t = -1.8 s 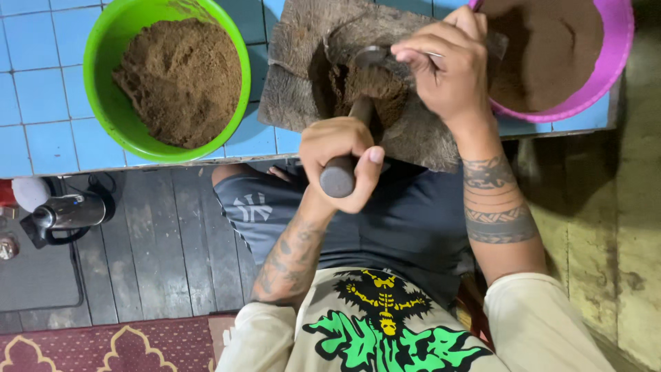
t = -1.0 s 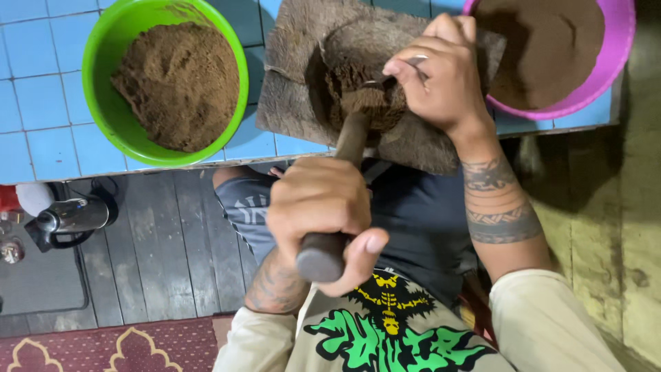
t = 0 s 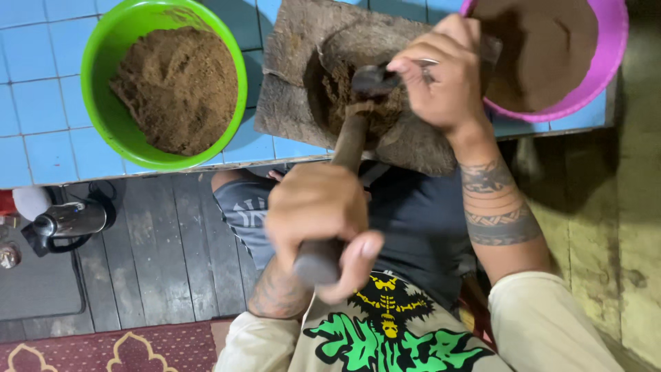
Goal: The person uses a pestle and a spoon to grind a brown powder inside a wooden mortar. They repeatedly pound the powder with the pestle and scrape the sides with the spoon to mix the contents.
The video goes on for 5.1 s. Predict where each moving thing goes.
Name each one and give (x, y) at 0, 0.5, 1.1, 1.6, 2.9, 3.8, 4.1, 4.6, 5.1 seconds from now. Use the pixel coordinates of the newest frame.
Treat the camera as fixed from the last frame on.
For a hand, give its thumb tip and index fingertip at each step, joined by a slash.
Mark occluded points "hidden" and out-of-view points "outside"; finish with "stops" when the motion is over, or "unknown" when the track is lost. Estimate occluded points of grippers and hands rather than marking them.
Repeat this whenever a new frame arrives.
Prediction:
dark wooden pestle: (342, 180) (344, 179) (353, 150) (350, 148) (349, 172) (352, 181) (355, 150) (343, 153) (354, 154)
metal spoon: (390, 72) (390, 72) (392, 66) (390, 52) (389, 78) (390, 84) (410, 54) (389, 71) (391, 68)
left hand: (380, 234)/(351, 251) (387, 218)/(353, 240) (388, 160)/(362, 177) (380, 162)/(360, 183) (380, 209)/(350, 229) (389, 237)/(357, 253) (395, 163)/(365, 189) (365, 164)/(341, 195) (395, 176)/(365, 201)
right hand: (392, 65)/(393, 69) (396, 67)/(391, 67) (397, 63)/(391, 62) (397, 63)/(386, 55) (393, 73)/(388, 75) (384, 68)/(389, 82) (402, 41)/(404, 53) (379, 62)/(377, 79) (392, 57)/(391, 71)

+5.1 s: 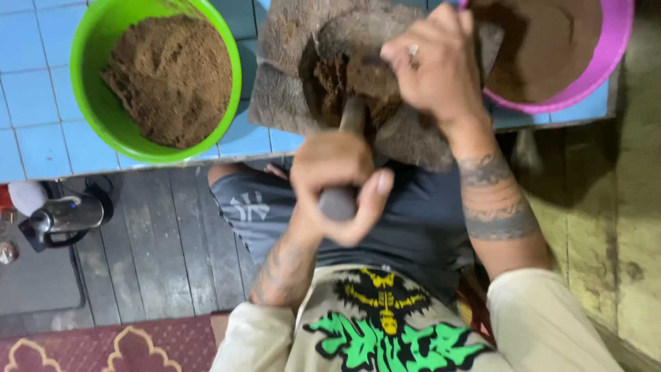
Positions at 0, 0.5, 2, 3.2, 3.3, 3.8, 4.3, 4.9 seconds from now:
dark wooden pestle: (347, 150) (340, 155) (324, 172) (335, 147) (336, 139) stops
metal spoon: (387, 59) (392, 59) (389, 63) (381, 45) (373, 35) (365, 41) (368, 43) (369, 52)
left hand: (389, 173)/(359, 198) (378, 180)/(349, 204) (351, 206)/(328, 227) (353, 160)/(332, 187) (346, 154)/(332, 175) stops
right hand: (387, 47)/(387, 61) (375, 55)/(383, 66) (372, 57)/(385, 66) (387, 38)/(385, 38) (375, 24)/(375, 25) (361, 40)/(363, 44) (364, 38)/(368, 43) (361, 49)/(367, 53)

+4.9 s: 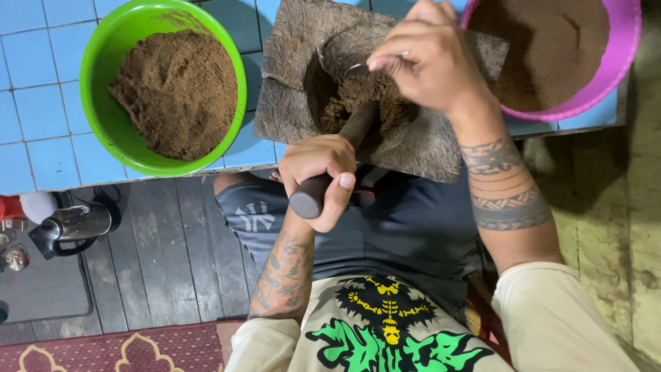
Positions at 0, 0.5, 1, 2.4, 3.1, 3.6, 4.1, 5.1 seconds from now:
dark wooden pestle: (339, 151) (341, 151) (342, 152) (341, 179) (346, 161) (348, 156) (335, 147) (335, 156)
metal spoon: (374, 64) (371, 61) (384, 58) (401, 63) (390, 71) (389, 58) (408, 62) (395, 62)
left hand: (353, 170)/(338, 189) (353, 170)/(341, 189) (354, 169)/(340, 190) (377, 199)/(347, 218) (366, 180)/(348, 204) (382, 174)/(363, 192) (353, 143)/(338, 166) (356, 159)/(339, 180)
right hand: (366, 62)/(372, 65) (370, 65)/(368, 61) (381, 41)/(384, 53) (376, 66)/(387, 71) (389, 63)/(390, 66) (398, 52)/(393, 52) (417, 47)/(418, 57) (394, 40)/(399, 45)

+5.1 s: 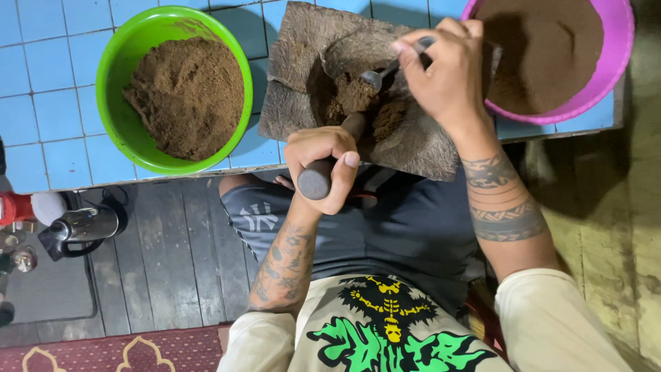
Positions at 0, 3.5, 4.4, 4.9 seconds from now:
dark wooden pestle: (336, 148) (376, 136) (340, 142) (342, 142)
metal spoon: (395, 65) hidden (387, 65) (439, 52)
left hand: (355, 150)/(339, 172) (390, 145)/(361, 168) (367, 148)/(347, 167) (368, 149)/(348, 169)

